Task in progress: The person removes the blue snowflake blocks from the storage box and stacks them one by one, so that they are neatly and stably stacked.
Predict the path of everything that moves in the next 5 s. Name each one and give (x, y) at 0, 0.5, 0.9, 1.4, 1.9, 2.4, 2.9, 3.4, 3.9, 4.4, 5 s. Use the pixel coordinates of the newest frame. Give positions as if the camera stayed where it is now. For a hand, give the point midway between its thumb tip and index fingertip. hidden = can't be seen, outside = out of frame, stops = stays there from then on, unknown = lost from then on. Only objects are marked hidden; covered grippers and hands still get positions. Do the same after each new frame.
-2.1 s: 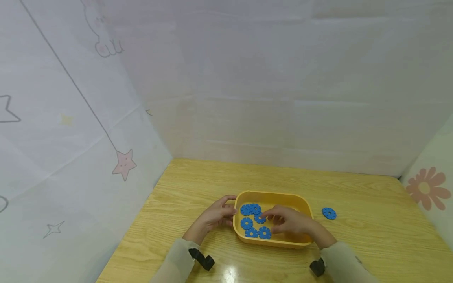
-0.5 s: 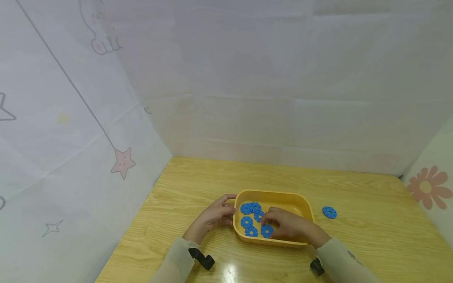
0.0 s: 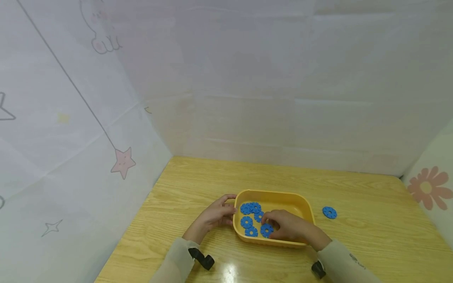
blue snowflake block: (267, 230) (266, 230) (270, 223) (284, 213) (306, 208) (325, 208) (332, 208) (332, 210) stops
right hand: (259, 232) (258, 231) (263, 224) (277, 214) (299, 210) (318, 209) (326, 208) (325, 213) (324, 213) (324, 213) (322, 204)

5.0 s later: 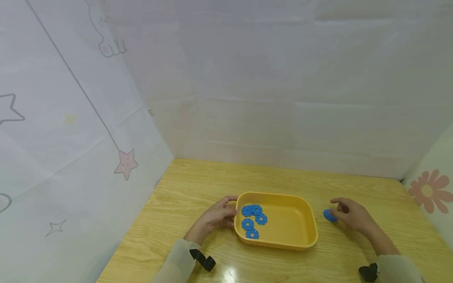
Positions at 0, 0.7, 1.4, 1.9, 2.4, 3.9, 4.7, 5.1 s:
blue snowflake block: (248, 225) (248, 225) (248, 225) (248, 225) (248, 225) (247, 225) (253, 216) (267, 211)
right hand: (323, 207) (286, 201) (260, 209) (250, 217) (243, 224) (241, 226) (247, 217) (260, 214)

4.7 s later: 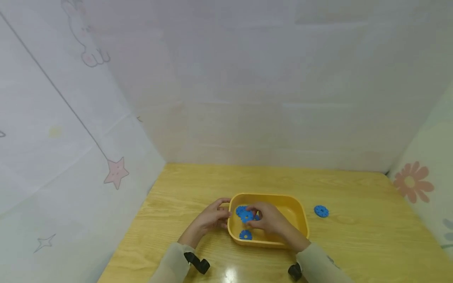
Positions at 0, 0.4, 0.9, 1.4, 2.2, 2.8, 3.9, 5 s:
blue snowflake block: (246, 217) (260, 212) (286, 206) (310, 202) (322, 207) stops
right hand: (240, 218) (253, 214) (280, 208) (304, 203) (316, 207) (317, 210) (317, 210) (272, 205)

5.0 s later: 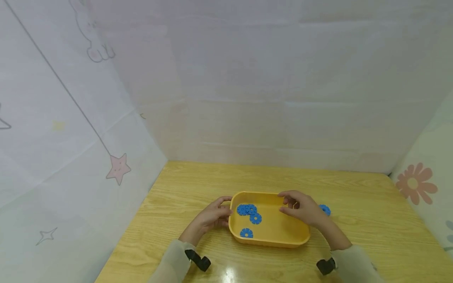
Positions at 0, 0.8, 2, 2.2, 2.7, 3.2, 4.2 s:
blue snowflake block: (246, 233) (246, 233) (246, 233) (245, 232) (246, 230) (245, 230) (271, 209)
right hand: (273, 203) (247, 218) (240, 233) (240, 233) (240, 231) (238, 231) (266, 210)

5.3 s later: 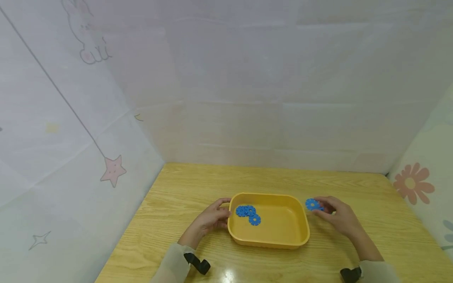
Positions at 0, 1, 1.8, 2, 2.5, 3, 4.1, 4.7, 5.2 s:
blue snowflake block: (312, 204) (324, 209) stops
right hand: (308, 205) (319, 210) (319, 212) (319, 213) (321, 208) (304, 198) (261, 205) (254, 213) (251, 220)

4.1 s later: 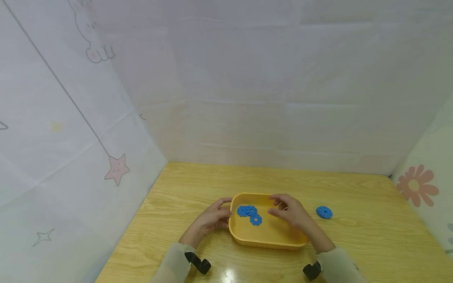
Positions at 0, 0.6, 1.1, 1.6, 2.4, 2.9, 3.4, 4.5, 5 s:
right hand: (263, 205) (256, 213) (253, 221) stops

